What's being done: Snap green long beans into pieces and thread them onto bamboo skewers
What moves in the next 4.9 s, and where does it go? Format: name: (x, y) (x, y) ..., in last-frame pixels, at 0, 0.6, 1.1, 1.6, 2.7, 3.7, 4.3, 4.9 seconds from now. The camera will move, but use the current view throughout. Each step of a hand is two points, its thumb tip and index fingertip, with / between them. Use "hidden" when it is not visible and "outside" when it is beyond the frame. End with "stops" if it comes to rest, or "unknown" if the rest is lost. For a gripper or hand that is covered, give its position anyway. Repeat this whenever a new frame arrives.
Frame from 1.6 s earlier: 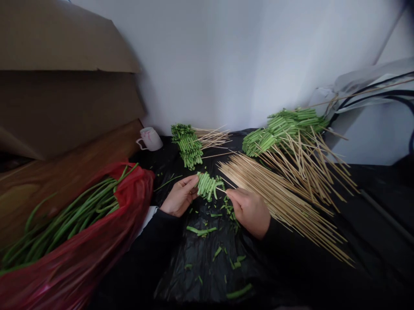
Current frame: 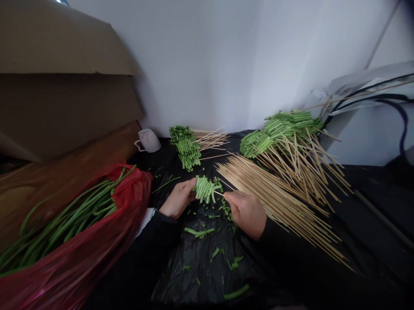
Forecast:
bamboo skewer threaded with bean pieces: (207, 189) (208, 191) (208, 191) (205, 187) (187, 144) (185, 149) stops
left hand: (200, 180)/(203, 188) (202, 181)/(207, 188) (203, 181)/(207, 189) (190, 171)/(201, 185) (187, 175)/(206, 186) (200, 187)/(205, 196) (202, 185)/(206, 195) (162, 229)/(167, 226)
right hand: (230, 198)/(225, 202) (230, 198)/(227, 204) (231, 200)/(226, 205) (229, 196)/(221, 197) (208, 133)/(206, 137) (202, 137)/(200, 137) (218, 216)/(219, 217) (231, 232)/(225, 239)

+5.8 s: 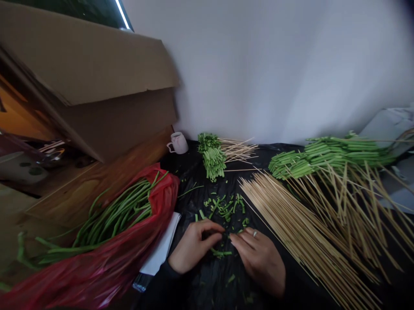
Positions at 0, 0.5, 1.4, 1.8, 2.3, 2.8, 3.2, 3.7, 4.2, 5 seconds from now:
short green bean piece: hidden hidden (205, 197) (196, 213) (196, 202) (196, 193) stops
small heap of green bean scraps: (233, 279) (233, 279) (233, 279) (233, 279) (233, 279) (233, 279) (233, 279) (233, 279) (233, 266) (232, 249)
left hand: (219, 233)/(225, 231) (207, 206)/(207, 207) (204, 202)/(206, 199) (196, 218)/(197, 217) (202, 199)/(203, 194) (235, 207)/(230, 203) (232, 206)/(233, 206) (216, 220)/(216, 219) outside outside/(264, 276)
right hand: (238, 243)/(227, 237) (237, 243)/(229, 237) (237, 243)/(229, 239) (236, 242)/(229, 237) (244, 233)/(235, 228) (260, 216)/(253, 209) (261, 214)/(254, 209) (259, 218)/(251, 213) (254, 221)/(247, 217) (252, 224)/(245, 221)

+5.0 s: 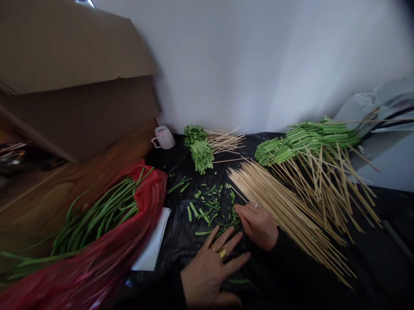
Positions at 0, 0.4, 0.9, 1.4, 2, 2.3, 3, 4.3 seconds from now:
small heap of green bean scraps: (223, 237) (224, 237) (221, 233) (212, 235) stops
left hand: outside/(252, 256) (232, 265)/(231, 260) (213, 220)/(211, 222) (197, 252)/(200, 245) (169, 219)/(167, 208) (177, 234)/(176, 225) (139, 230)/(138, 205) (113, 223)/(116, 209)
right hand: (240, 211)/(233, 209) (240, 211)/(233, 209) (240, 210)/(234, 209) (239, 212)/(234, 209) (238, 214)/(232, 210) (238, 214)/(232, 210) (238, 214)/(232, 211) (164, 229)/(159, 227)

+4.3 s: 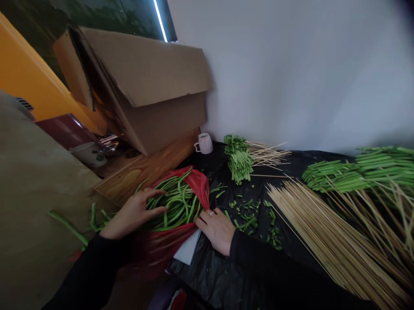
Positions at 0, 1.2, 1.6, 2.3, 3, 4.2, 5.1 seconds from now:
single green long bean: hidden hidden (185, 218) (245, 170) (211, 249) (214, 248) (214, 248)
bunch of green long beans: hidden hidden hidden hidden hidden (128, 226) (140, 223)
red plastic bag of long beans: (166, 220) (166, 220) (166, 220) (153, 224) (152, 228) (155, 230) (157, 228)
right hand: (201, 226)/(197, 223) (199, 229)/(191, 214) (200, 201)/(194, 189) (230, 172)/(230, 179) (195, 224)/(201, 227) (181, 234)/(177, 203) (182, 235)/(178, 200)

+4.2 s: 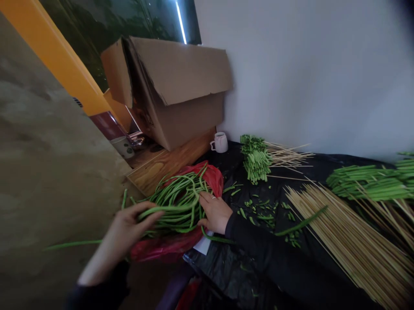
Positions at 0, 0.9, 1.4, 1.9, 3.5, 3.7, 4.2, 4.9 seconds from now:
bunch of green long beans: (155, 210) (164, 209) (132, 221) (175, 236) (331, 148) (305, 161) (276, 163) (252, 177)
left hand: (167, 212)/(166, 213) (167, 212)/(169, 210) (133, 226)/(136, 226) unknown
right hand: (198, 224)/(195, 196) (199, 226)/(196, 193) (201, 226)/(203, 187) (192, 231)/(184, 211) (313, 157)/(329, 158) (289, 169)/(302, 177) (257, 167)/(259, 169) (238, 164)/(237, 175)

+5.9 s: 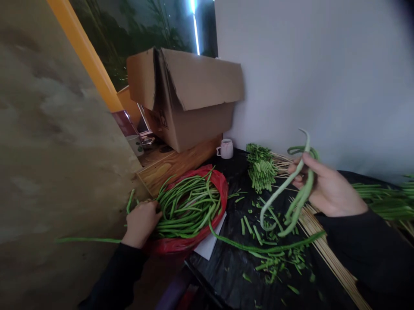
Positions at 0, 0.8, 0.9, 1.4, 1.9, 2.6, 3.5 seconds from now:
bunch of green long beans: (306, 177) (244, 194) (235, 197) (194, 195) (230, 162) (255, 168) (248, 171)
left hand: (159, 210)/(158, 212) (187, 175)/(191, 172) (183, 165)/(192, 164) (140, 103)/(161, 97) (199, 209)/(199, 199) (185, 203)/(180, 206) (209, 216)/(211, 207)
right hand: (300, 154)/(297, 162) (227, 191)/(227, 193) (216, 197)/(215, 196) (179, 208)/(182, 204) (217, 148)/(214, 163) (240, 157)/(239, 172) (237, 155)/(236, 174)

